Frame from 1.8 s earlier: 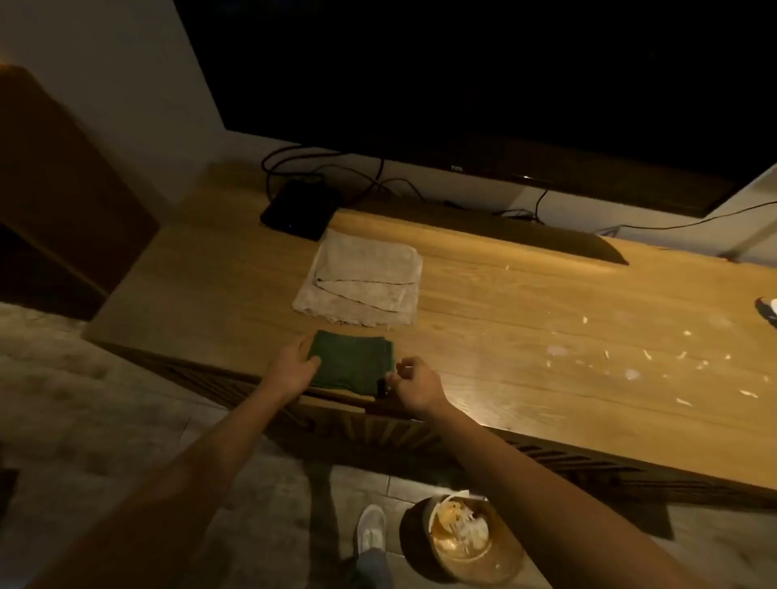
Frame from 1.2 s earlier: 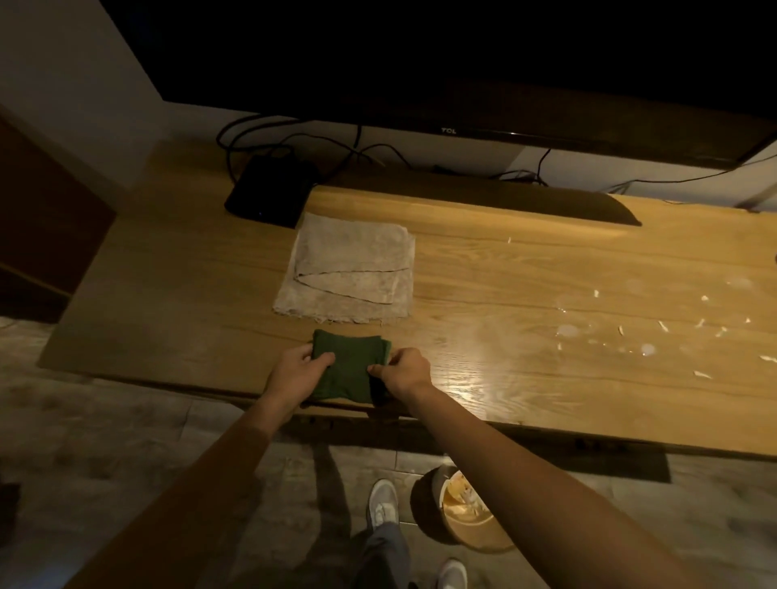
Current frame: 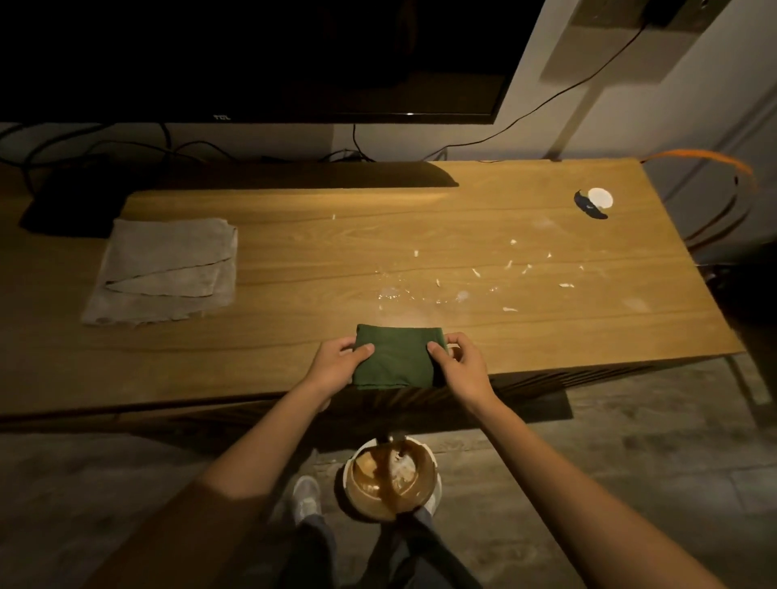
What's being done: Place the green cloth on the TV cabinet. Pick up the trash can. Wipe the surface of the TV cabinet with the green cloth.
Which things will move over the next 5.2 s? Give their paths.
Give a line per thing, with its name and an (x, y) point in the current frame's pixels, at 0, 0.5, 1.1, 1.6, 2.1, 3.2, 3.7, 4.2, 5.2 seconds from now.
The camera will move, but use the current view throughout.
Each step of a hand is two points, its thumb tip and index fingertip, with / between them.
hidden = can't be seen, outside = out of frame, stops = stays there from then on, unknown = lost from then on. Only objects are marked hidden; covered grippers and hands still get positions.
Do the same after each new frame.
green cloth: (398, 357) (399, 356) (402, 357) (402, 357) (402, 357) (402, 357) (402, 357) (402, 357) (380, 356)
beige trash can: (390, 477) (390, 477) (390, 477) (390, 477) (390, 477) (391, 473) (403, 486) (415, 496) (389, 477)
left hand: (370, 347)/(375, 342) (365, 348)/(357, 350) (351, 400)/(337, 389) (331, 481)/(287, 455) (358, 528)/(321, 531) (398, 515)/(392, 515) (410, 538)/(406, 539) (428, 565)/(416, 562) (402, 537)/(388, 540)
right hand: (430, 343)/(433, 345) (438, 351)/(445, 356) (453, 392)/(459, 390) (437, 444)/(447, 421) (438, 458)/(435, 436) (436, 468)/(432, 455) (453, 478)/(448, 462) (481, 486)/(471, 465) (407, 370)/(389, 360)

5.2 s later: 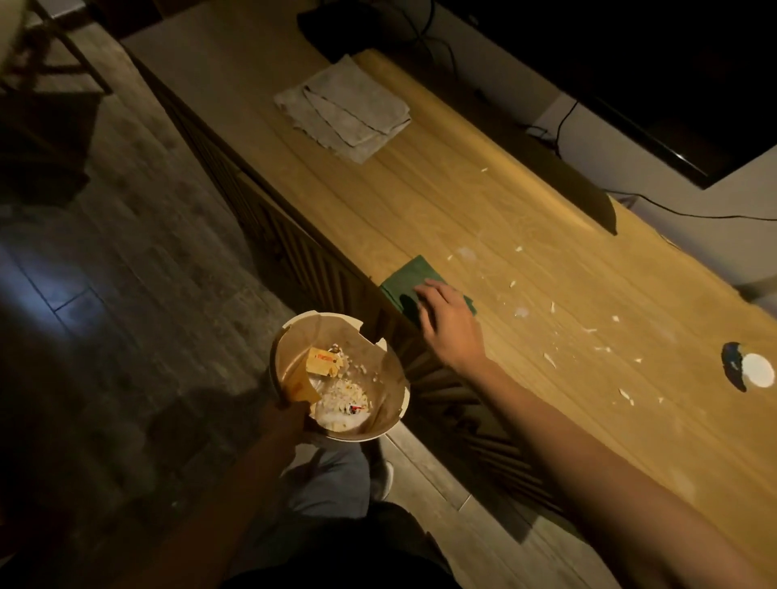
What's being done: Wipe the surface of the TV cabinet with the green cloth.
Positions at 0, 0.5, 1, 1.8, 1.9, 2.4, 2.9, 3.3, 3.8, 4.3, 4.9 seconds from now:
green cloth: (415, 285) (410, 289) (405, 295) (380, 288) (383, 273) (504, 131) (478, 156) (402, 224) (349, 312) (438, 238) (565, 187)
beige trash can: (340, 375) (335, 353) (341, 347) (343, 349) (344, 348) (343, 345) (339, 344) (341, 346) (342, 352) (360, 360) (361, 370)
left hand: (308, 409)/(298, 406) (304, 386)/(298, 385) (317, 380)/(308, 384) (323, 383)/(314, 388) (321, 378)/(314, 386) (314, 363)/(313, 382) (309, 369)/(308, 383) (309, 361)/(303, 377) (312, 368)/(304, 382) (327, 376)/(317, 389) (339, 401)/(338, 406)
right hand: (422, 304)/(417, 288) (401, 295)/(401, 266) (399, 299)/(396, 279) (388, 296)/(380, 274) (393, 277)/(389, 254) (514, 136)/(512, 117) (490, 166)/(482, 144) (417, 232)/(403, 210) (374, 324)/(348, 298) (459, 250)/(445, 219) (575, 198)/(575, 185)

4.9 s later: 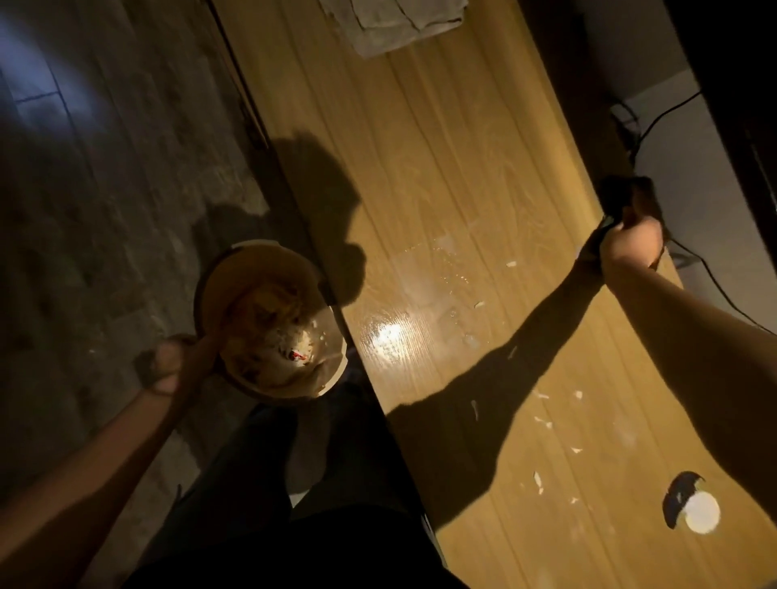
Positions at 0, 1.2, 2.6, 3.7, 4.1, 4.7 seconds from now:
green cloth: (619, 204) (244, 313) (647, 277) (265, 394) (296, 389) (486, 357)
beige trash can: (271, 321) (267, 341) (297, 381) (291, 400) (287, 418) (309, 431)
left hand: (231, 344)/(226, 350) (230, 353)/(213, 366) (242, 393)/(241, 413) (250, 406)/(232, 421) (245, 426)/(237, 436) (256, 434)/(250, 429)
right hand: (621, 226)/(631, 207) (276, 338)/(252, 298) (670, 293)/(683, 278) (295, 411)/(268, 381) (323, 411)/(305, 374) (506, 388)/(514, 343)

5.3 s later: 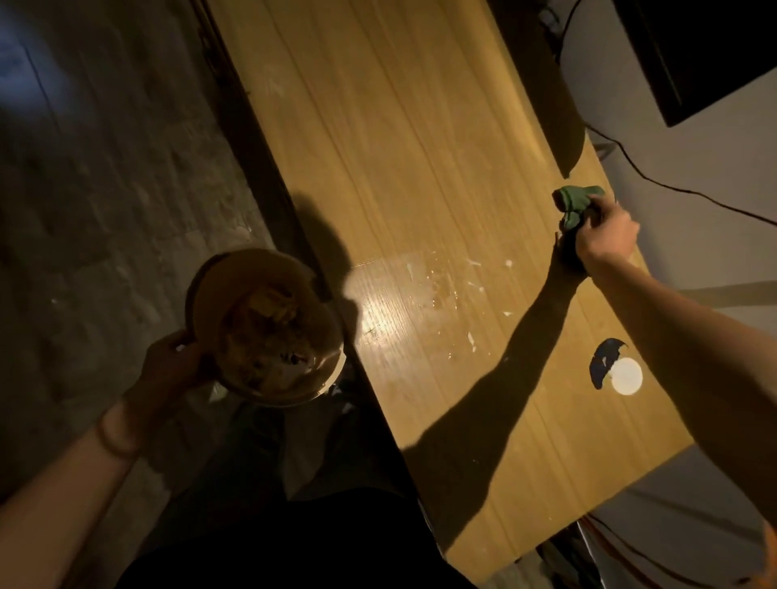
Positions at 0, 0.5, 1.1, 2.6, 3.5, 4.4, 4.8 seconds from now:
green cloth: (577, 209) (556, 211) (547, 214) (284, 301) (628, 285) (329, 362) (319, 375)
beige trash can: (266, 328) (265, 324) (270, 327) (256, 330) (277, 367) (283, 394) (292, 403)
left hand: (211, 351)/(212, 344) (224, 338)/(214, 343) (233, 331)/(221, 332) (213, 347)/(208, 343) (229, 398)/(229, 383) (230, 398)/(229, 399) (241, 407)/(236, 409)
right hand: (593, 220)/(588, 199) (564, 224)/(569, 204) (553, 226)/(561, 206) (308, 323)/(297, 288) (647, 306)/(645, 275) (345, 378)/(329, 348) (343, 391)/(330, 362)

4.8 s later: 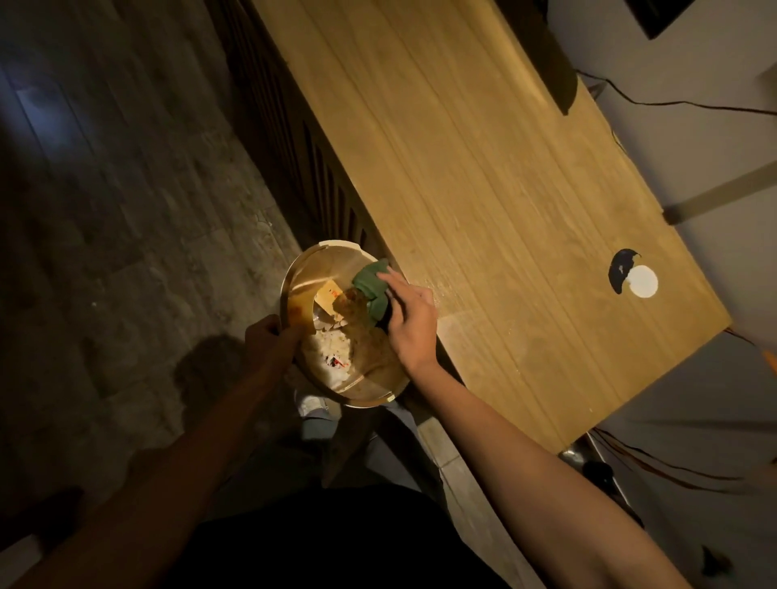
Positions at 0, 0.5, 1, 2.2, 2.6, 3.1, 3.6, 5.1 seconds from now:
green cloth: (373, 288) (501, 240) (639, 216) (345, 352) (393, 334) (643, 280) (670, 252) (367, 411)
beige trash can: (347, 323) (350, 319) (351, 324) (357, 350) (359, 380) (376, 384) (377, 381) (372, 404)
left hand: (305, 326)/(298, 333) (313, 322)/(305, 332) (315, 338)/(314, 340) (320, 355)/(315, 369) (322, 389)/(311, 394) (340, 395)/(329, 408) (336, 403)/(347, 400) (336, 417)/(330, 421)
right hand: (395, 300)/(381, 275) (527, 234)/(526, 212) (664, 215)/(649, 199) (365, 360)/(349, 340) (407, 324)/(394, 309) (668, 273)/(660, 258) (684, 257)/(682, 245) (376, 423)/(366, 400)

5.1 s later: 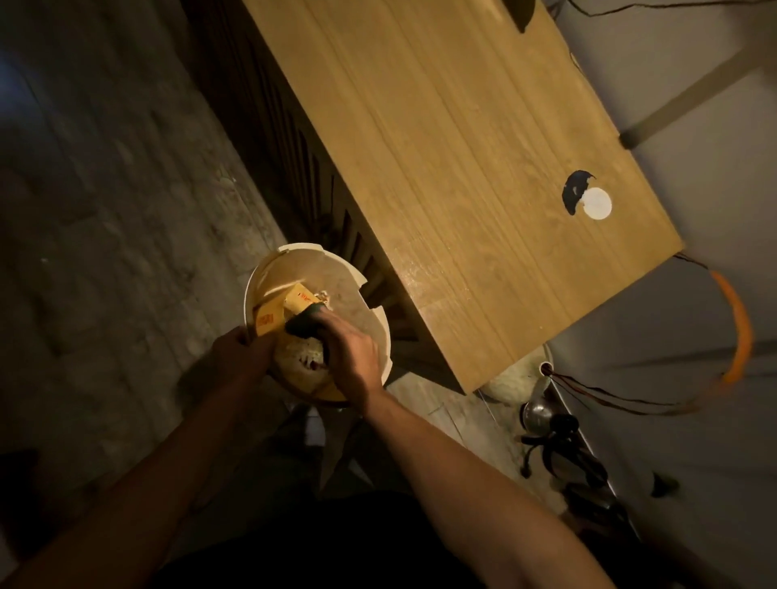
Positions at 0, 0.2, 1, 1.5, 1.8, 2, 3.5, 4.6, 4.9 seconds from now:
green cloth: (306, 323) (325, 305) (672, 233) (649, 219) (603, 243) (557, 259) (465, 328) (402, 179) (321, 186)
beige trash can: (317, 324) (313, 339) (357, 359) (363, 367) (365, 368) (364, 368) (299, 378) (305, 257) (286, 246)
left hand: (276, 334)/(271, 340) (274, 349)/(267, 352) (317, 374)/(314, 385) (321, 387)/(328, 387) (328, 388)/(329, 396) (327, 383)/(325, 393) (249, 394)/(252, 404) (264, 265)/(259, 276) (250, 259)/(250, 264)
right hand: (315, 334)/(306, 313) (341, 310)/(332, 293) (689, 224)/(680, 209) (654, 235)/(658, 218) (605, 258)/(609, 238) (554, 272)/(560, 250) (497, 319)/(504, 298) (390, 189)/(408, 164) (314, 207)/(305, 179)

